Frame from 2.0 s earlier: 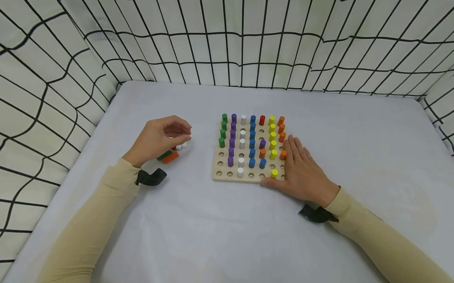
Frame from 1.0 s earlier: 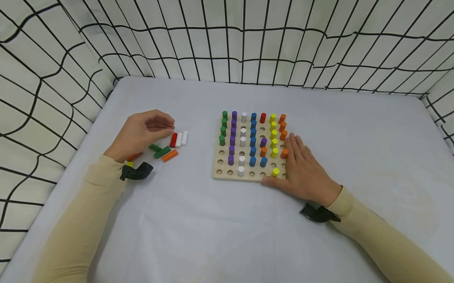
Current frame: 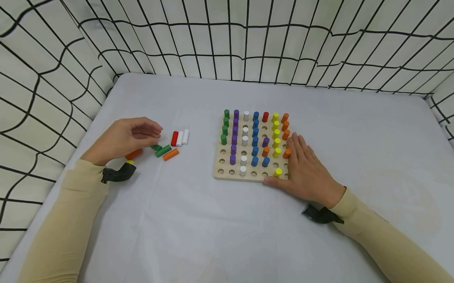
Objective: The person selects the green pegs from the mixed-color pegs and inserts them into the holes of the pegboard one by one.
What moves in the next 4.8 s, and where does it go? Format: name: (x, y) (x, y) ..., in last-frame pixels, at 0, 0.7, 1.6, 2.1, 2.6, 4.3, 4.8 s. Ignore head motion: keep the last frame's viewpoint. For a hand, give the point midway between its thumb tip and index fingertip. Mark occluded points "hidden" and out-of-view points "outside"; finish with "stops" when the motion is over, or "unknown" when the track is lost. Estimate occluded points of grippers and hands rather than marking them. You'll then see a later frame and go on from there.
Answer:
green peg: (156, 147) (158, 144) (159, 143) (159, 140) (159, 137) (165, 135) (173, 135)
left hand: (153, 137) (151, 141) (153, 144) (153, 141) (153, 140) (159, 137) (166, 136)

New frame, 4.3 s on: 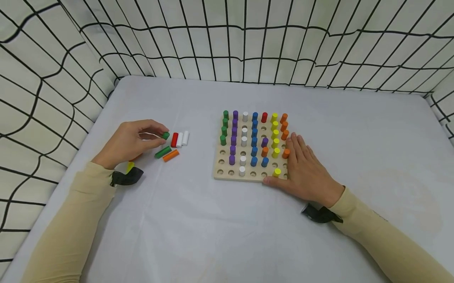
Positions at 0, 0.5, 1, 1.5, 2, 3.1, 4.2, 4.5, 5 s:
green peg: (165, 136) (172, 136) (185, 137) (197, 138) (207, 140) (218, 143) (221, 148) stops
left hand: (159, 138) (165, 138) (178, 139) (191, 140) (200, 141) (211, 145) (213, 149) (213, 149) (206, 146)

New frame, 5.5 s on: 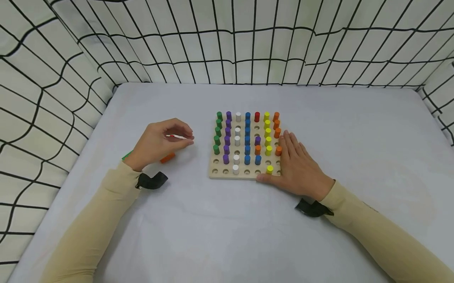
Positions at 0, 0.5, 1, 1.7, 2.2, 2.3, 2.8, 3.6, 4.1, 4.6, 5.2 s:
green peg: (160, 154) (160, 154) (160, 154) (160, 154) (159, 150) (159, 151) (160, 149) (162, 144) (162, 143) (170, 140) (181, 141)
left hand: (185, 139) (172, 138) (164, 143) (156, 148) (154, 150) (154, 150) (155, 151) (156, 147) (157, 145) (163, 142) (175, 143)

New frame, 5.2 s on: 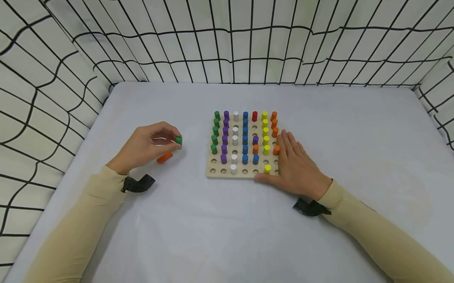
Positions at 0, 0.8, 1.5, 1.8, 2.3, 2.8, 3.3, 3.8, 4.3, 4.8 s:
green peg: (179, 141) (191, 143) (201, 150) (204, 152) (209, 155) (211, 157) stops
left hand: (172, 143) (184, 145) (193, 152) (196, 154) (200, 157) (203, 159) (203, 159) (196, 154) (174, 141) (152, 133)

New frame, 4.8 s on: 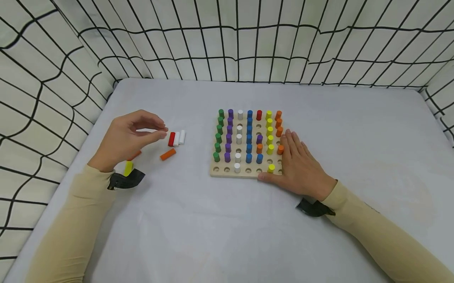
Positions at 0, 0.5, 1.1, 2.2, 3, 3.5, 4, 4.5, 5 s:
left hand: (156, 131) (142, 128) (134, 135) (132, 144) (133, 144) (131, 145) (129, 147) (128, 145) (128, 142)

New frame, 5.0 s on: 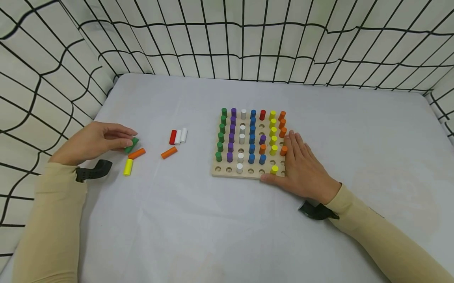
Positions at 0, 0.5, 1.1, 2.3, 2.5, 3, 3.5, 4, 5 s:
green peg: (132, 145) (136, 142) (154, 140) (192, 149) (197, 152) (207, 157) (213, 162) (217, 166) hidden
left hand: (129, 139) (131, 136) (148, 136) (183, 149) (188, 151) (197, 158) (203, 163) (207, 165) unknown

